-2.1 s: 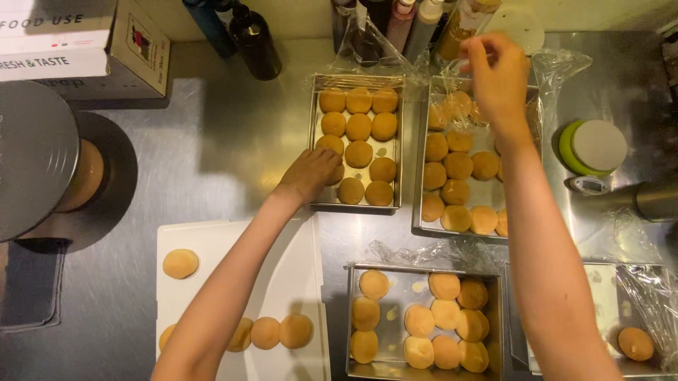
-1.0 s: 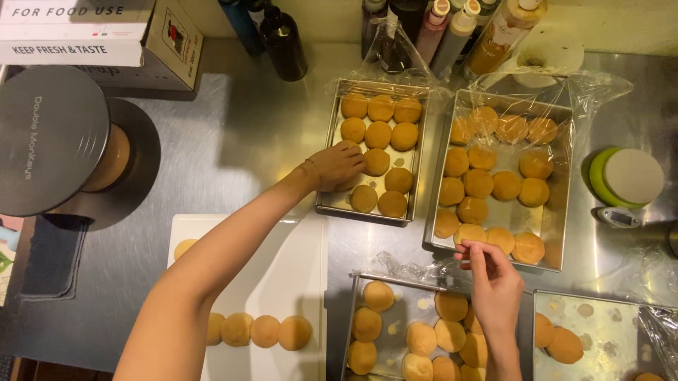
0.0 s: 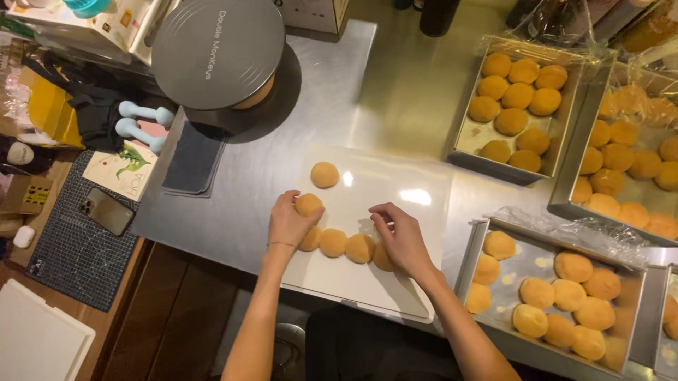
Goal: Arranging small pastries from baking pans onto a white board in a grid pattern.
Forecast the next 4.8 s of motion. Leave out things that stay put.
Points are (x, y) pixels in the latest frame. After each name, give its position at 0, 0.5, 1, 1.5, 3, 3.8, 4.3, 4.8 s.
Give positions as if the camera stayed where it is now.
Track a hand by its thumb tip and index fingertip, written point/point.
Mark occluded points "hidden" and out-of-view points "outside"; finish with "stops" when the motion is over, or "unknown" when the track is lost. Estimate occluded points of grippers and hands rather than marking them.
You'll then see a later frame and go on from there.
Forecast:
round pale golden pastry: (324, 175) (324, 175) (324, 175) (324, 175) (324, 175) (324, 175) (317, 163) (317, 181)
left hand: (321, 210)/(300, 194) (314, 213)/(293, 201) (321, 247)/(304, 213) (319, 253)/(302, 217) (388, 265)/(397, 239) (329, 212)/(307, 192) (325, 210)/(300, 198) (319, 193)/(304, 175)
right hand: (375, 215)/(372, 210) (330, 253)/(340, 218) (333, 248)/(338, 225) (338, 264)/(344, 221) (419, 273)/(421, 241) (350, 192)/(359, 169) (313, 176)/(324, 150) (319, 181)/(324, 166)

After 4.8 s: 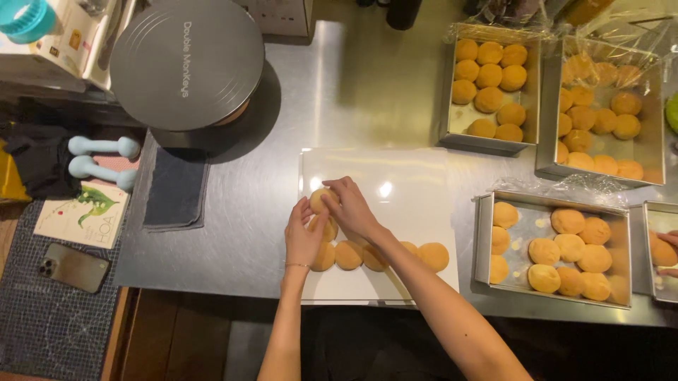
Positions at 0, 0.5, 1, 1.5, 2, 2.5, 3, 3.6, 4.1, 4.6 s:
round pale golden pastry: (321, 200) (334, 206) stops
round golden pastry: (488, 99) (488, 99) (488, 99) (497, 108) (325, 173) (325, 176) (341, 180) stops
round golden pastry: (513, 77) (513, 77) (513, 77) (513, 77) (513, 77) (513, 77) (513, 77) (507, 91) (503, 93) (479, 126)
left hand: (326, 212)/(306, 196) (317, 196)/(303, 184) (298, 223)/(276, 212) (288, 218)/(268, 206) (302, 167)/(312, 169) (305, 171)/(310, 174) (332, 171)/(325, 159) (290, 224)/(276, 210) (305, 217)/(296, 202) (318, 228)/(306, 216)
right hand: (323, 199)/(325, 184) (480, 154)/(481, 141) (484, 117)/(505, 96) (489, 116)/(513, 93) (314, 181)/(332, 163) (340, 170)/(337, 166) (487, 132)/(486, 122) (505, 106)/(501, 78) (502, 89)/(499, 79) (469, 147)/(483, 111)

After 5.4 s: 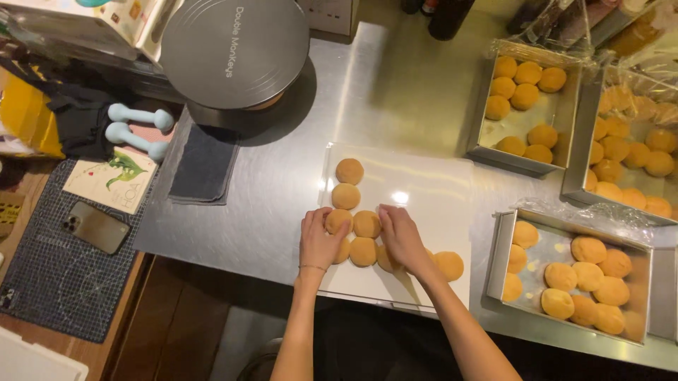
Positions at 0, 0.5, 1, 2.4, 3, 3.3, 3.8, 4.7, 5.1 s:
round golden pastry: (367, 223) (380, 234) stops
round golden pastry: (516, 258) (516, 258) (528, 266) (401, 231) (414, 240) stops
left hand: (348, 225)/(331, 211) (300, 246)/(290, 232) (410, 275)/(400, 260) (323, 245)/(315, 227) (418, 255)/(413, 233) (436, 260)/(428, 231) (463, 291)/(457, 267) (488, 313)/(479, 297) (500, 284)/(487, 265)
right hand: (380, 214)/(378, 213) (568, 255)/(571, 244) (542, 275)/(526, 250) (397, 236)/(403, 218) (444, 231)/(440, 226) (605, 270)/(601, 257) (535, 301)/(519, 275) (592, 303)/(596, 283) (648, 303)/(662, 299)

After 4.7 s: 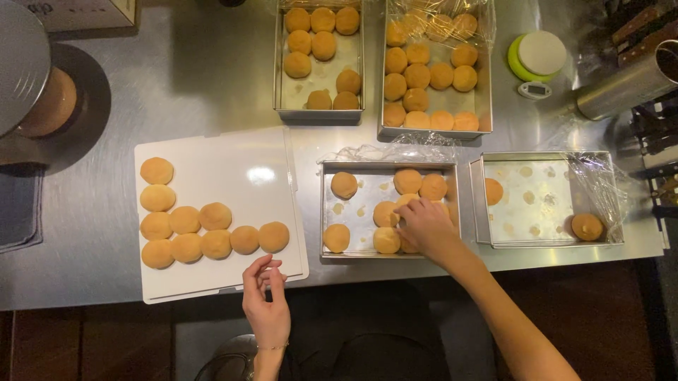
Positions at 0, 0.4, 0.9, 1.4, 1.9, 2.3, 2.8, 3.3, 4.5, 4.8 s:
round golden pastry: (466, 122) (466, 122) (466, 122) (466, 122) (463, 131) (465, 131) (398, 68) (235, 209) (239, 214) (239, 214)
left hand: (273, 269)/(268, 257) (269, 240)/(259, 225) (358, 236)/(345, 217) (289, 223)/(273, 212) (294, 194)/(280, 184) (288, 197)/(273, 187) (156, 243)/(137, 237) (192, 206)/(189, 195) (233, 215)/(232, 200) (215, 202)/(203, 182)
right hand: (395, 232)/(397, 212) (426, 219)/(440, 212) (524, 212)/(533, 193) (467, 112)/(473, 92) (458, 146)/(461, 130) (466, 128)/(473, 115) (405, 72)/(393, 60) (240, 224)/(230, 194) (323, 115)/(321, 107) (294, 79)/(304, 55)

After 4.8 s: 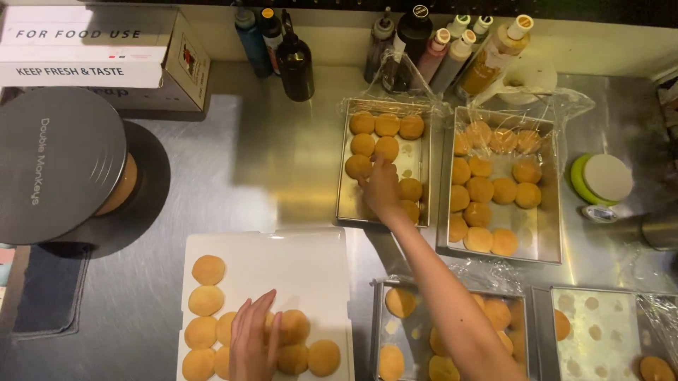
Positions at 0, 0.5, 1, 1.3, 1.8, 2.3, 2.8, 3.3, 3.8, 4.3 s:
round pale golden pastry: (207, 301) (207, 301) (207, 301) (204, 288) (201, 287) stops
round golden pastry: (387, 148) (389, 148) (399, 145) (250, 266) (228, 287) stops
round golden pastry: (387, 125) (387, 125) (387, 125) (387, 125) (387, 125) (387, 125) (387, 125) (387, 125) (393, 129) (386, 142)
left hand: (278, 315)/(269, 294) (196, 344)/(189, 329) (169, 329)/(156, 313) (217, 292)/(189, 273) (209, 287)/(198, 270) (197, 275)/(195, 265) (228, 268)/(214, 246) (172, 292)/(153, 277) (163, 307)/(153, 298) (181, 266)/(173, 254)
right hand: (359, 177)/(373, 157) (386, 162)/(400, 133) (384, 158)/(404, 137) (258, 285)/(242, 255) (260, 288)/(239, 264) (254, 278)/(246, 263) (326, 232)/(327, 218) (395, 141)/(412, 127) (385, 139)/(405, 127) (380, 152)/(405, 137)

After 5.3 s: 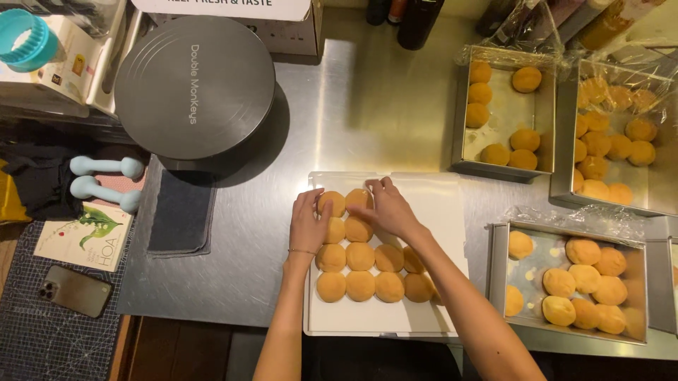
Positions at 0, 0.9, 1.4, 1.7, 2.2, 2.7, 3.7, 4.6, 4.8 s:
round golden pastry: (332, 203) (325, 208) (333, 207) (298, 196) (354, 188) (356, 200) (373, 200) stops
round golden pastry: (359, 201) (354, 204) (361, 201) (337, 197) (332, 200) (327, 203) (346, 200) stops
round golden pastry: (480, 72) (480, 72) (480, 72) (480, 72) (480, 72) (480, 72) (480, 72) (492, 117) (399, 218)
left hand: (331, 204)/(323, 191) (311, 234)/(306, 221) (344, 218)/(329, 192) (310, 200)/(293, 187) (367, 194)/(349, 177) (334, 201)/(322, 191) (256, 235)/(243, 220) (288, 243)/(279, 230) (322, 235)/(312, 221)
right hand: (350, 206)/(360, 187) (363, 199)/(359, 193) (349, 213)/(361, 189) (330, 207)/(338, 185) (380, 183)/(379, 172) (350, 210)/(358, 186) (474, 92)/(495, 73) (469, 131)/(502, 107) (396, 236)/(401, 203)

